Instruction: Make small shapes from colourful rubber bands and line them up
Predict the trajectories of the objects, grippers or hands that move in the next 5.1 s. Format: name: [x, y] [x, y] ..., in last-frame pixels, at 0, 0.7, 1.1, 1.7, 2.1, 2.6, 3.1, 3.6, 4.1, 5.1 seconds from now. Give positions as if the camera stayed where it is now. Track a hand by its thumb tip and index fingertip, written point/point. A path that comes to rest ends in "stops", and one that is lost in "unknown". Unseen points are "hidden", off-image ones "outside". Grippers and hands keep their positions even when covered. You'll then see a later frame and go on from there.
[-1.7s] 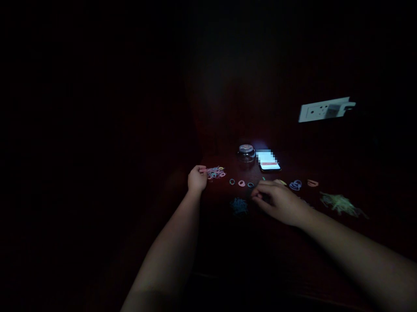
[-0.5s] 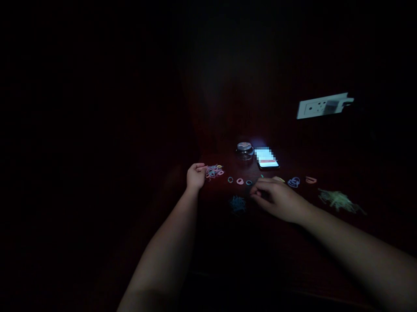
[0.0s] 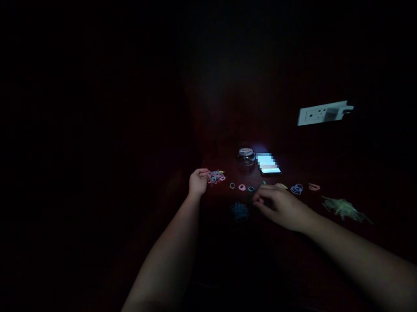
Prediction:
thin blue rubber band: hidden [214, 169] [256, 184] [257, 185] [257, 186] [258, 186] [258, 187] [253, 190] [252, 191] [239, 202]
left hand: [209, 175]/[208, 171] [216, 168]/[213, 168] [253, 184]/[254, 182] [254, 187]/[258, 184] [253, 186]/[256, 184] [253, 188]/[255, 185] [253, 188]/[256, 184] [247, 189]/[248, 184] [248, 194]/[250, 188] [238, 206]/[238, 199]
right hand: [256, 203]/[255, 205] [257, 201]/[256, 202] [259, 191]/[257, 187] [262, 188]/[261, 191] [262, 188]/[262, 191] [263, 188]/[263, 190] [263, 187]/[264, 191] [259, 193]/[259, 192] [258, 193]/[257, 196] [249, 205]/[252, 210]

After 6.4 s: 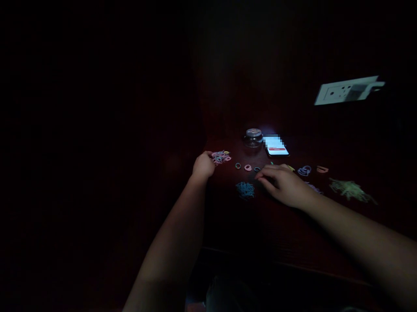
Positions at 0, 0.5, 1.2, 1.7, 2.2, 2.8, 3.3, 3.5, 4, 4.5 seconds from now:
thin blue rubber band: hidden hidden hidden hidden [215, 153] [258, 158] [265, 165] [263, 166] [262, 169] [247, 172]
left hand: [214, 161]/[215, 155] [215, 161]/[218, 156] [214, 159]/[218, 157] [214, 158]/[216, 156] [214, 152]/[214, 151] [256, 159]/[256, 156] [265, 167]/[263, 165] [263, 168]/[261, 166] [261, 171]/[257, 170] [248, 171]/[244, 172]
right hand: [259, 179]/[256, 181] [260, 179]/[257, 182] [263, 177]/[260, 180] [263, 178]/[262, 183] [264, 179]/[264, 184] [267, 171]/[264, 167] [268, 167]/[266, 168] [268, 167]/[266, 169] [267, 168]/[266, 171] [261, 175]/[262, 178]

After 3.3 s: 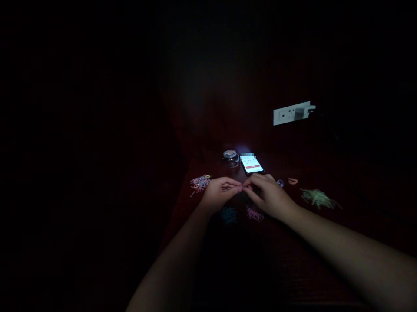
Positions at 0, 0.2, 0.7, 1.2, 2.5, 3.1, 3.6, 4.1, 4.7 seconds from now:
thin blue rubber band: [242, 187] [241, 188] [240, 191] [228, 197] [225, 210] [225, 212] [225, 212] [225, 211] hidden
left hand: [243, 190]/[241, 187] [241, 190]/[240, 188] [240, 194]/[237, 193] [227, 196]/[225, 197] [223, 210]/[225, 210] [223, 211]/[225, 211] [224, 213]/[225, 213] [224, 213]/[225, 213] [214, 204]/[211, 202]
right hand: [245, 189]/[244, 190] [245, 189]/[244, 191] [245, 190]/[244, 193] [240, 199]/[242, 202] [242, 202]/[243, 207] stops

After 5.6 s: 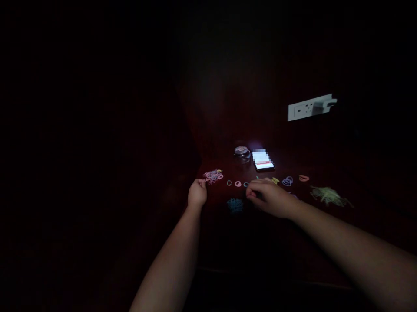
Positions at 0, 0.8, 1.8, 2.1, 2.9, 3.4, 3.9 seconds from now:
left hand: [204, 181]/[205, 183] [208, 179]/[211, 183] [242, 188]/[242, 192] [238, 184]/[243, 187] [244, 192]/[244, 190] [241, 187]/[241, 188] [243, 188]/[243, 188]

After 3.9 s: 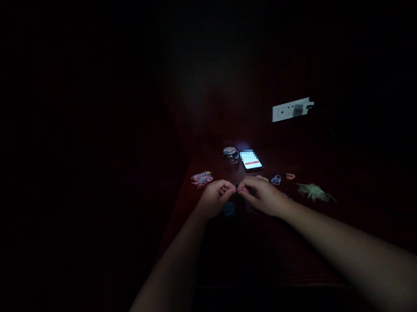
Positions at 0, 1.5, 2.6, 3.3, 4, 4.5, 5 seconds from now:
thin green rubber band: [237, 190] [251, 193] hidden hidden hidden hidden hidden
left hand: [235, 190]/[235, 191] [229, 187]/[228, 188] [196, 189]/[198, 184] [199, 189]/[204, 183] [195, 182]/[193, 181] stops
right hand: [240, 192]/[241, 194] [254, 196]/[252, 198] [251, 188]/[250, 191] stops

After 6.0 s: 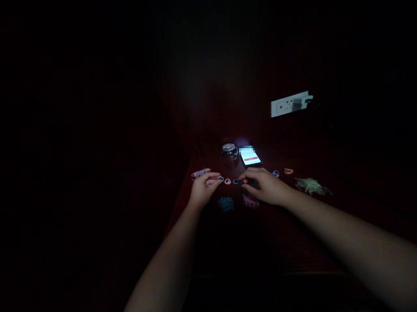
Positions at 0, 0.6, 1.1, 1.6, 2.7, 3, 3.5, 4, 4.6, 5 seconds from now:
thick light blue band: [220, 179] [225, 180] [243, 170] hidden [235, 182] stops
thin pink rubber band: hidden hidden hidden hidden hidden hidden [198, 185] [201, 182] [217, 176] [231, 180]
left hand: [222, 182]/[220, 177] [226, 182]/[223, 180] [225, 181]/[223, 179] [206, 173]/[208, 177] [192, 183]/[194, 181] [194, 188]/[191, 183] [197, 185]/[197, 188] [201, 181]/[200, 184] [215, 178]/[217, 178] [229, 182]/[231, 182]
right hand: [243, 186]/[238, 183] [244, 191]/[224, 182] [251, 170]/[241, 171] [239, 174]/[239, 177] [253, 178]/[253, 181] [253, 177]/[254, 181] [250, 181]/[253, 186] [250, 181]/[252, 186] [248, 185]/[247, 185] [241, 187]/[239, 184]

